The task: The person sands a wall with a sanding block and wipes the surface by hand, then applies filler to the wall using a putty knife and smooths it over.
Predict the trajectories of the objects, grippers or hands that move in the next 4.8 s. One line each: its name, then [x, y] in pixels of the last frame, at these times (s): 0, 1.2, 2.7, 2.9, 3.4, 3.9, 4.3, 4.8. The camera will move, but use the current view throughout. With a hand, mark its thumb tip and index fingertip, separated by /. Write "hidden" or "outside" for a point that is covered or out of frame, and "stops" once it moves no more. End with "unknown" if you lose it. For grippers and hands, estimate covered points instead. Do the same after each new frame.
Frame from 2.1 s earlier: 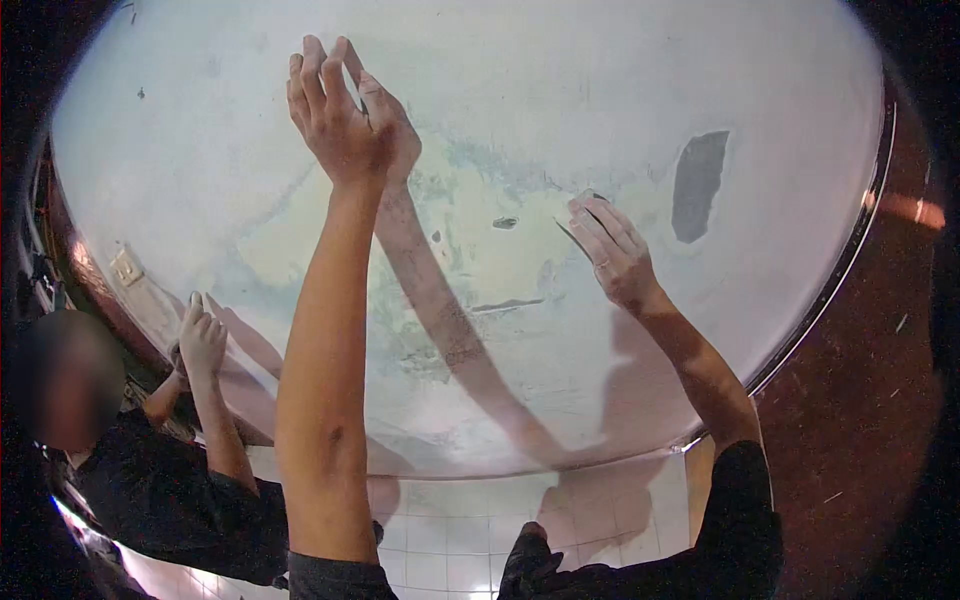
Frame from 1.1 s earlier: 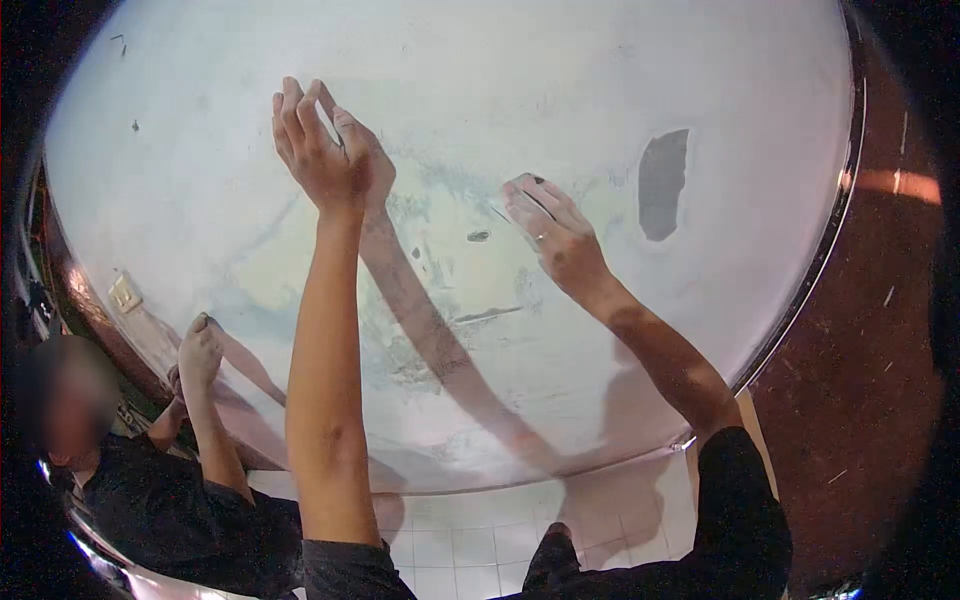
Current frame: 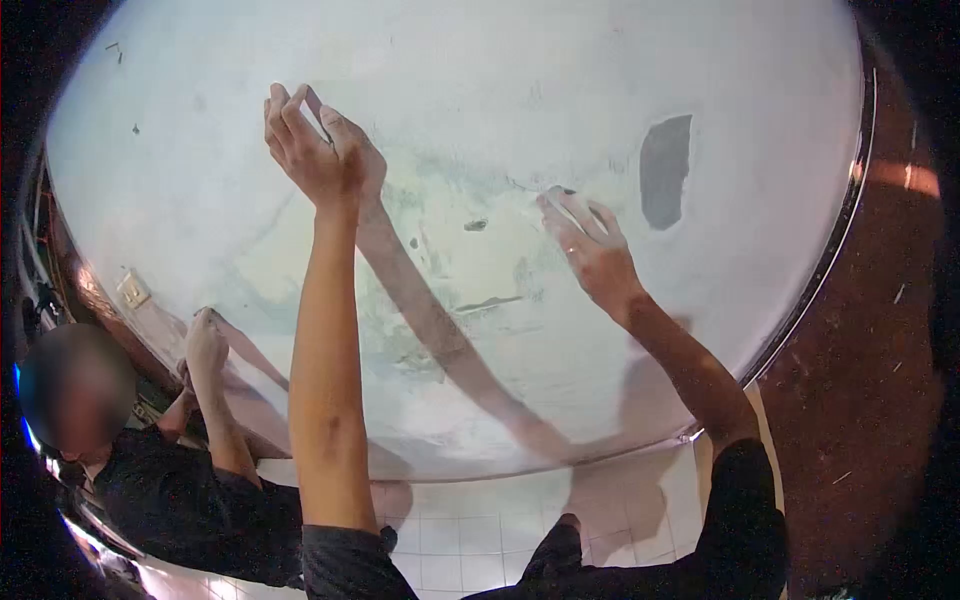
folded gray sandpaper: [561, 208] [535, 198] hidden [642, 493] [630, 464] [611, 424] [565, 262] [520, 195]
left hand: [326, 111]/[306, 85] [322, 115]/[302, 93] [342, 138]/[300, 124] [567, 310]/[553, 267] [452, 580]/[448, 578] [475, 539]/[474, 535] [419, 318]/[395, 303] [420, 314]/[396, 294]
right hand: [560, 239]/[549, 218] [555, 236]/[540, 219] [641, 547]/[641, 536] [629, 499]/[634, 485] [619, 523]/[616, 513] [602, 449]/[601, 424] [577, 282]/[554, 257] [535, 219]/[517, 206]

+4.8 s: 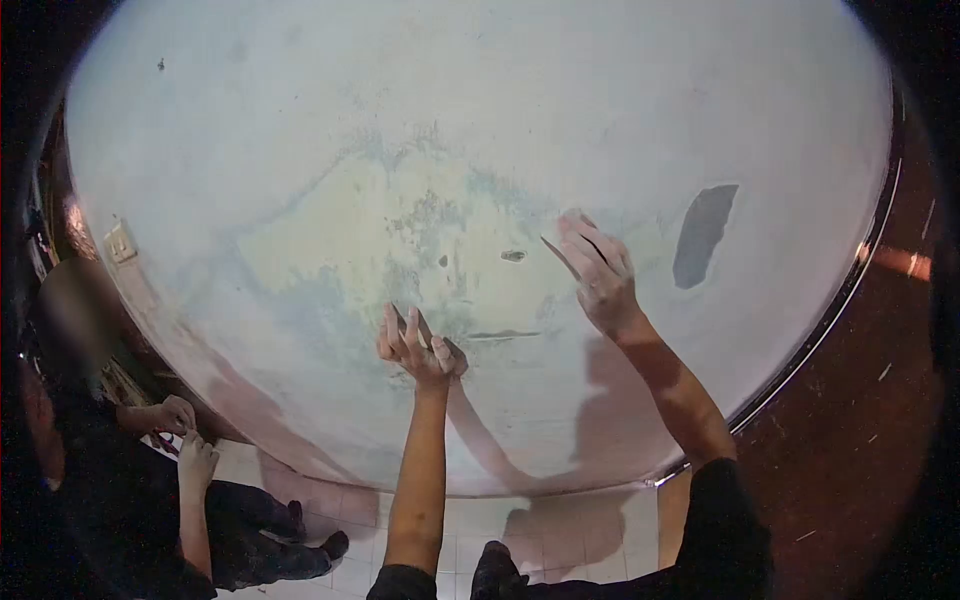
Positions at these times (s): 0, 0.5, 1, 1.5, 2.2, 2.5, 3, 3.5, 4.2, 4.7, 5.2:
folded gray sandpaper: [570, 234] [580, 249] [587, 247] [572, 232] [571, 231] [575, 240] [571, 235] [570, 233] [554, 206] [568, 225] [571, 249]
right hand: [578, 261]/[566, 246] [591, 269]/[574, 256] [593, 273]/[581, 255] [590, 268]/[587, 258] [582, 270]/[577, 261] [586, 272]/[581, 259] [579, 266]/[566, 241] [584, 276]/[570, 235] [563, 246]/[556, 206] [581, 263]/[563, 222] [582, 281]/[568, 233]

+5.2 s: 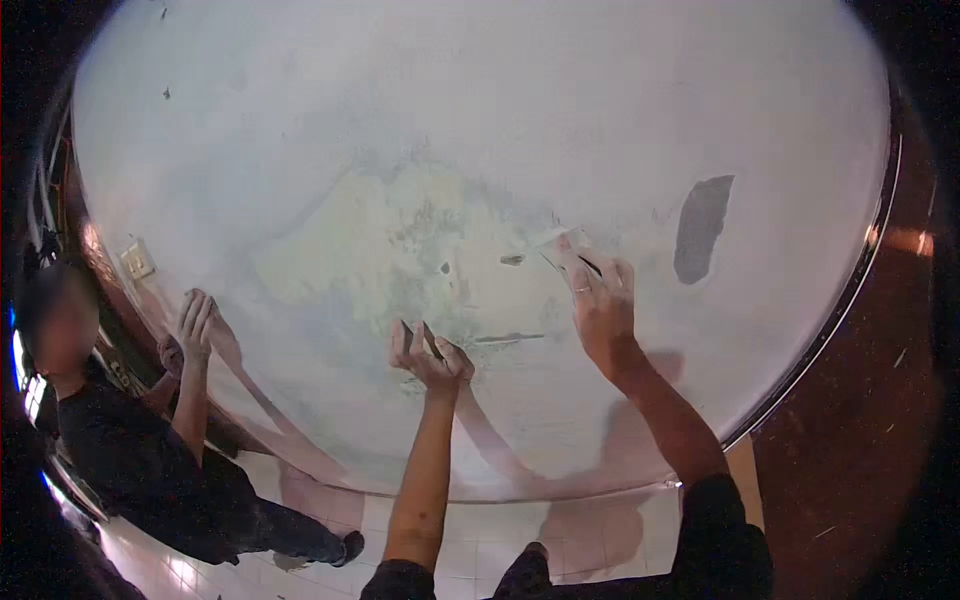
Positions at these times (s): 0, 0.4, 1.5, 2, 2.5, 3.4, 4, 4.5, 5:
folded gray sandpaper: [567, 250] [569, 251] [566, 252] [558, 207] [564, 251] [574, 238] [566, 218] [572, 239] hidden
left hand: [437, 339]/[417, 324] [437, 336]/[418, 322] [440, 339]/[418, 323] [439, 339]/[419, 326] [439, 337]/[418, 326] [435, 339]/[419, 329] [436, 340]/[420, 329] [455, 356]/[425, 338] [430, 595]/[423, 590]
right hand: [581, 282]/[563, 235] [577, 284]/[563, 244] [578, 288]/[566, 244] [570, 269]/[566, 238] [574, 288]/[569, 257] [583, 278]/[574, 244] [573, 271]/[568, 240] [576, 278]/[572, 245] [603, 528]/[603, 516]

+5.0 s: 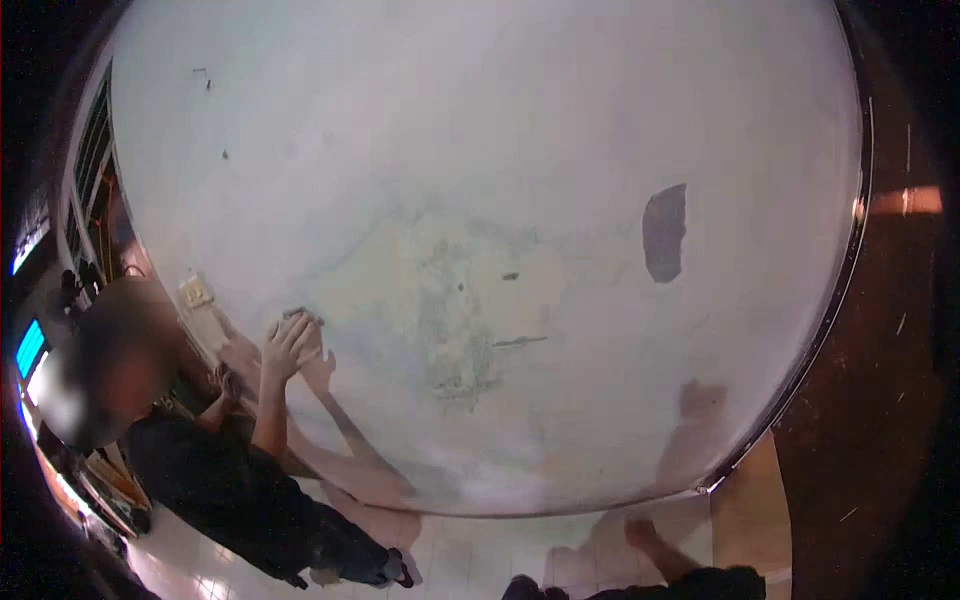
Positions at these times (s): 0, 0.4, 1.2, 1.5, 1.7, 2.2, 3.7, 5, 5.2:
folded gray sandpaper: hidden hidden outside [528, 562] [568, 545] [650, 522] [589, 399] [646, 257] [662, 223]
left hand: [459, 593]/[453, 589] [455, 587]/[451, 584] [508, 592]/[527, 597] [524, 546]/[536, 548] [556, 530]/[564, 524] [636, 524]/[640, 516] [569, 419]/[549, 366] [465, 360]/[451, 349] [482, 368]/[446, 351]
right hand: [626, 526]/[626, 515] [628, 568]/[628, 556] outside/[531, 595] [522, 580]/[535, 557] [566, 559]/[569, 532] [648, 521]/[654, 508] [594, 393]/[594, 386] [631, 237]/[643, 255] [647, 215]/[648, 232]

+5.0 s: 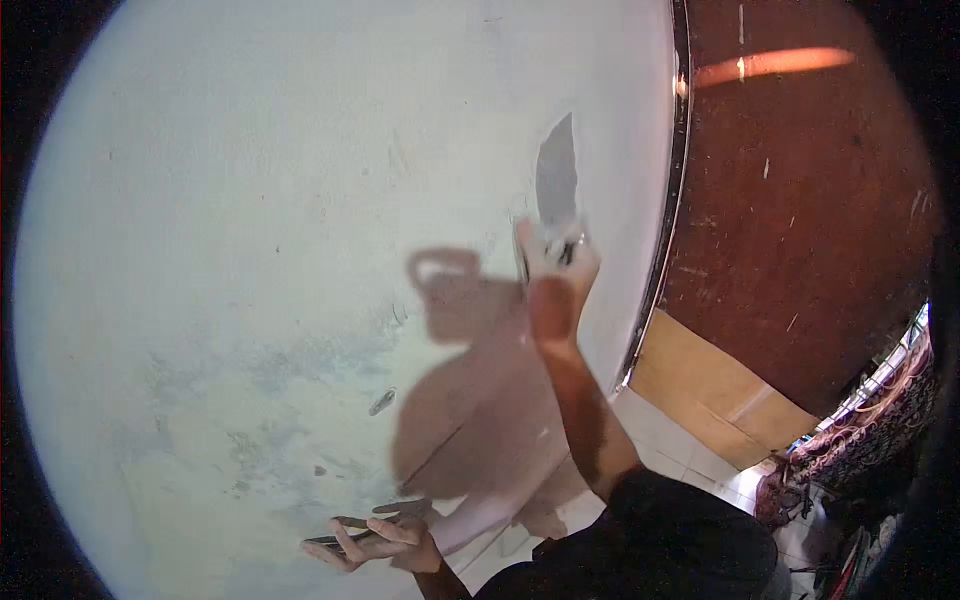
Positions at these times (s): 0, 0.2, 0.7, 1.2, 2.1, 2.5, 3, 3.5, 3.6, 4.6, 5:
folded gray sandpaper: [558, 244] [568, 186] [551, 262] [568, 185] [566, 197] [566, 191] [560, 233] [560, 218] [562, 225] [696, 394] [687, 413]
left hand: [385, 514]/[366, 525] [397, 494]/[354, 521] [379, 516]/[336, 522] [374, 526]/[336, 520] [376, 523]/[360, 525] [378, 531]/[366, 532] [372, 539]/[377, 526] [390, 545]/[393, 530] [414, 550]/[419, 537] [648, 273]/[630, 230] [589, 189]/[548, 176]
right hand: [519, 225]/[548, 244] [536, 184]/[549, 207] [524, 226]/[545, 255] [531, 173]/[558, 206] [534, 172]/[560, 214] [531, 170]/[558, 211] [524, 207]/[559, 249] [519, 200]/[555, 234] [521, 197]/[557, 228] [687, 400]/[698, 399] [679, 423]/[689, 417]

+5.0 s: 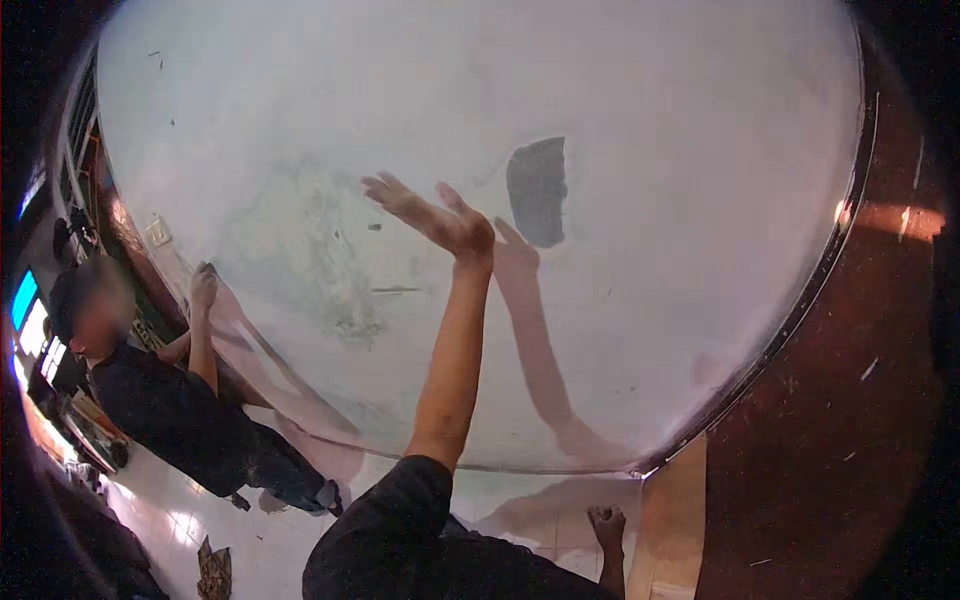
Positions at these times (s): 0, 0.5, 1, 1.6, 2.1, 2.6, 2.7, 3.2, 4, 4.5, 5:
folded gray sandpaper: [605, 513] [596, 497] [531, 490] [545, 497] [516, 506] [504, 499] [504, 497] [482, 494] [513, 475] [519, 475] [501, 479]
left hand: [486, 178]/[429, 155] [543, 496]/[542, 483] [532, 499]/[527, 497] [538, 492]/[534, 507] [514, 502]/[512, 503] [503, 500]/[503, 501] [501, 500]/[501, 502] [482, 492]/[487, 494] [505, 491]/[510, 488] [507, 492]/[509, 485] [505, 486]/[502, 482]
right hand: [591, 511]/[602, 517] [582, 496]/[593, 502] [527, 480]/[540, 480] [544, 482]/[557, 478] [515, 504]/[518, 496] [509, 517]/[501, 495] [508, 523]/[501, 498] [483, 506]/[476, 480] [501, 489]/[504, 462] [510, 489]/[516, 470] [495, 493]/[497, 468]

